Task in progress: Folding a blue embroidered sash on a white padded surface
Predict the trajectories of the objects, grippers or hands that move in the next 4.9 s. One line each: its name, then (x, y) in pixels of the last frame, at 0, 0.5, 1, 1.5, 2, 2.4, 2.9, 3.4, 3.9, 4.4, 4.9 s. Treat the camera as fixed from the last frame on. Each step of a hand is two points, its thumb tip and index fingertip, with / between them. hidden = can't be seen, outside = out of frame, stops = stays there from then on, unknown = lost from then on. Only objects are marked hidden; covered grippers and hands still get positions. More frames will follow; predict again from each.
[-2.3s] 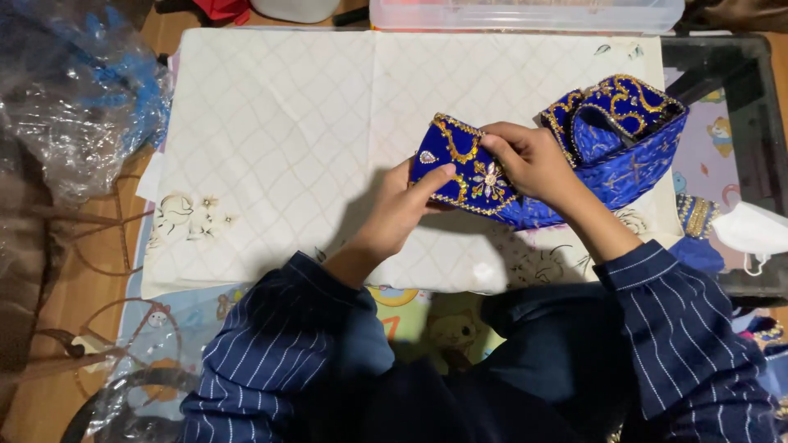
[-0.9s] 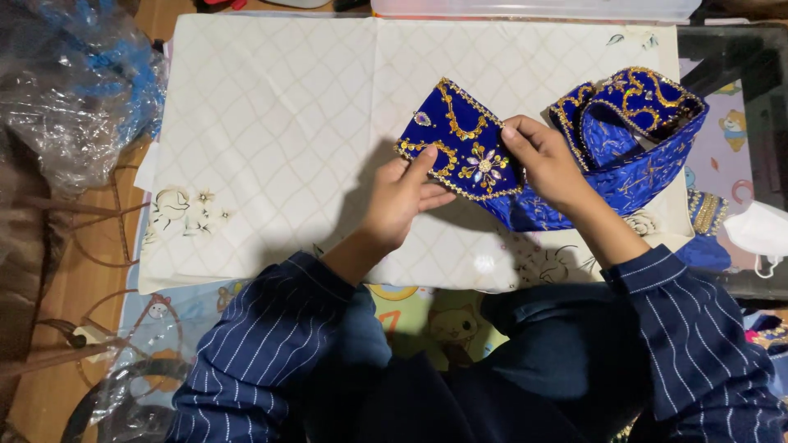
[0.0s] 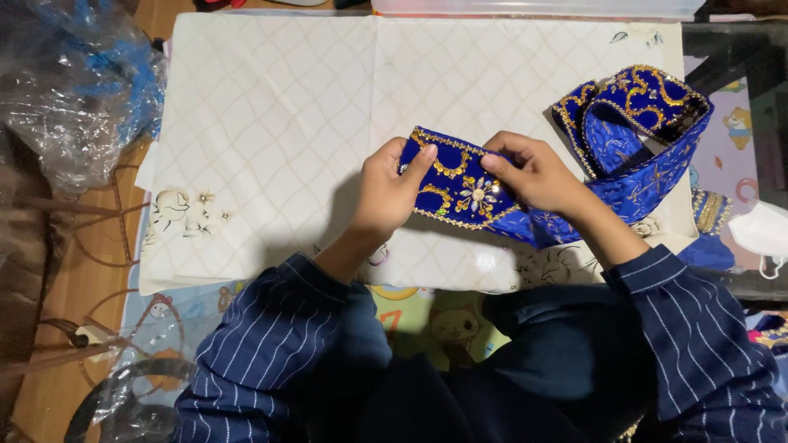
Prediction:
blue sash with gold embroidery: (552, 228) (572, 201) (578, 204) (582, 199) (581, 197) (586, 191) (589, 190) (591, 196) (594, 193) (590, 195) (588, 197)
left hand: (434, 148)/(435, 158) (465, 175)/(454, 194) (455, 166)/(456, 191) (455, 160)/(461, 174) (422, 136)/(426, 157) (438, 159)/(443, 169) (450, 170)/(445, 174) (475, 178)/(472, 183) (448, 158)/(451, 166) (459, 159)/(461, 176) (473, 183)/(464, 186)
right hand: (484, 165)/(481, 166) (461, 162)/(466, 185) (471, 162)/(477, 194) (470, 183)/(478, 193) (467, 170)/(459, 169) (485, 149)/(474, 148) (488, 146)/(478, 149) (503, 128)/(491, 134) (507, 131)/(495, 138) (496, 140)/(484, 137) (473, 160)/(477, 161)

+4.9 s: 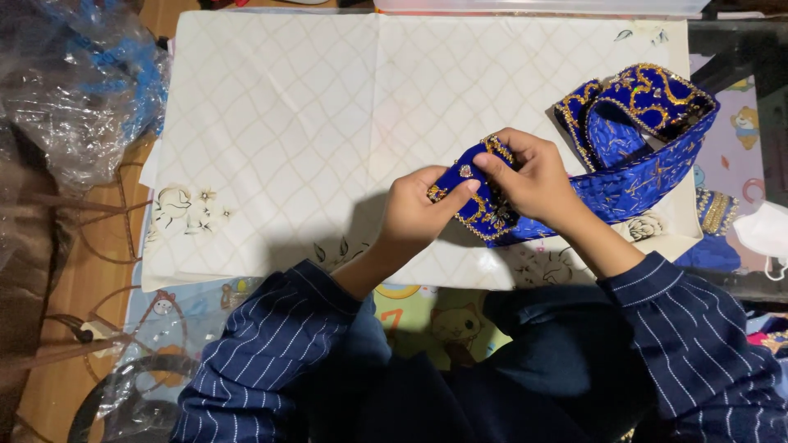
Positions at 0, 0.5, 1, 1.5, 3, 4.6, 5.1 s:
blue sash with gold embroidery: (591, 197) (590, 197) (587, 199) (590, 197) (575, 184) (553, 155) (549, 155)
left hand: (475, 182)/(466, 186) (470, 177)/(474, 191) (475, 180)/(479, 185) (453, 170)/(453, 211) (447, 153)/(448, 169) (435, 181)/(467, 181) (446, 199)/(450, 182)
right hand: (475, 159)/(479, 160) (482, 146)/(485, 171) (473, 152)/(480, 179) (467, 204)/(464, 160) (472, 218)/(452, 133) (474, 222)/(456, 180) (464, 248)/(433, 211)

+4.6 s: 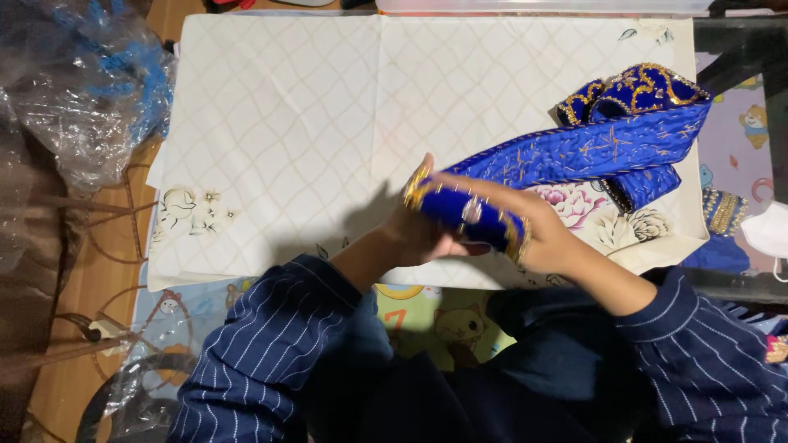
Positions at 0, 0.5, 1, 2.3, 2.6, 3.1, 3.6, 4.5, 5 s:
blue sash with gold embroidery: (554, 156) (549, 156) (534, 133) (555, 139) (542, 126) (557, 133) (557, 139) (579, 140) (576, 165)
left hand: (435, 182)/(468, 182) (447, 200)/(451, 183) (430, 162)/(462, 159) (473, 174)/(468, 165) (449, 156)/(453, 156) (459, 173)/(455, 162) (464, 177)/(454, 164) (469, 194)/(463, 173) (463, 207)/(465, 183)
right hand: (474, 223)/(456, 182) (463, 249)/(432, 213) (440, 265)/(402, 217) (498, 164)/(492, 174) (523, 150)/(528, 143) (502, 170)/(519, 161) (503, 185)/(499, 189) (509, 154)/(520, 135) (469, 249)/(466, 140)

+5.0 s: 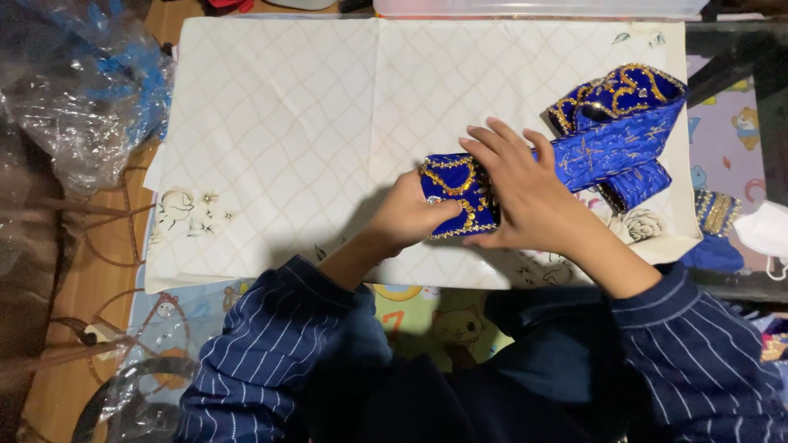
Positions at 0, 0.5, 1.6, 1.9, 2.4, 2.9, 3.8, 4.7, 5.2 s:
blue sash with gold embroidery: (574, 162) (578, 159) (586, 163) (583, 170) (580, 175) (582, 181) (582, 186) (590, 180) (587, 178)
left hand: (461, 206)/(463, 182) (473, 193)/(462, 169) (473, 185)/(469, 172) (473, 180)/(470, 172) (495, 218)/(488, 204) (498, 202)/(485, 199) (499, 173)/(485, 202) (456, 165)/(460, 170) (452, 162)/(456, 157)
right hand: (468, 247)/(464, 138) (451, 215)/(485, 117) (522, 126)/(521, 177) (517, 120)/(524, 171) (522, 116)/(521, 175) (518, 113)/(518, 175) (509, 119)/(515, 176) (487, 149)/(508, 171) (487, 153)/(502, 172)

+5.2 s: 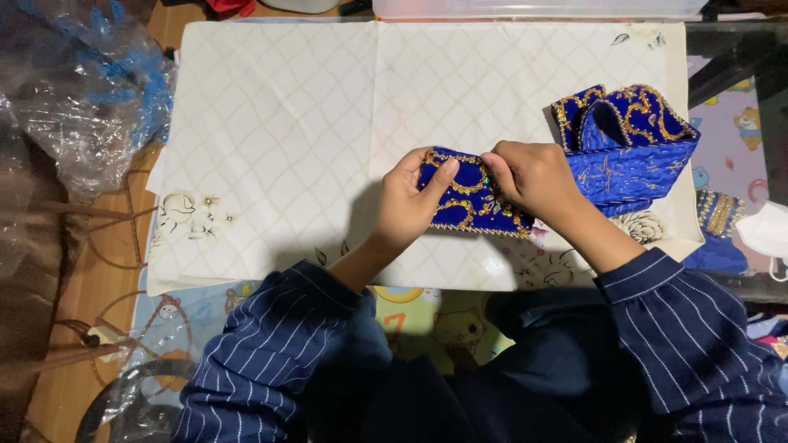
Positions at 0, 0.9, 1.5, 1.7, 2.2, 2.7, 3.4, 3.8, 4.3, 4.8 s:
left hand: (451, 162)/(456, 158) (481, 174)/(464, 186) (476, 173)/(464, 184) (479, 175)/(467, 181) (456, 160)/(457, 160) (456, 157)/(460, 181) (475, 167)/(475, 174) (496, 175)/(474, 220) (476, 176)/(471, 178) (484, 182)/(470, 178)
right hand: (487, 154)/(501, 172) (490, 147)/(507, 173) (485, 155)/(494, 167) (479, 165)/(496, 163) (473, 173)/(489, 170) (488, 150)/(497, 161) (501, 131)/(506, 153) (502, 128)/(502, 156) (526, 111)/(524, 160) (534, 116)/(530, 163)

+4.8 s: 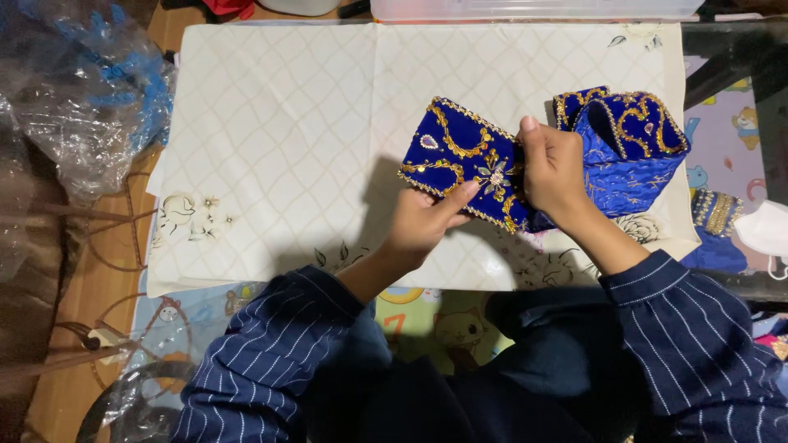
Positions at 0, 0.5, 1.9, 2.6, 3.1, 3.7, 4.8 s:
blue sash with gold embroidery: (591, 185) (595, 177) (575, 195) (579, 193) (583, 191) (580, 195) (581, 198)
left hand: (479, 184)/(467, 181) (441, 159)/(446, 171) (484, 184)/(454, 180) (476, 189)/(468, 187) (460, 162)/(461, 175) (469, 177)/(458, 186) (446, 171)/(467, 166)
right hand: (529, 119)/(525, 165) (513, 140)/(504, 147) (485, 140)/(487, 171) (491, 136)/(495, 169) (495, 132)/(501, 168) (487, 142)/(481, 156) (487, 136)/(488, 163)

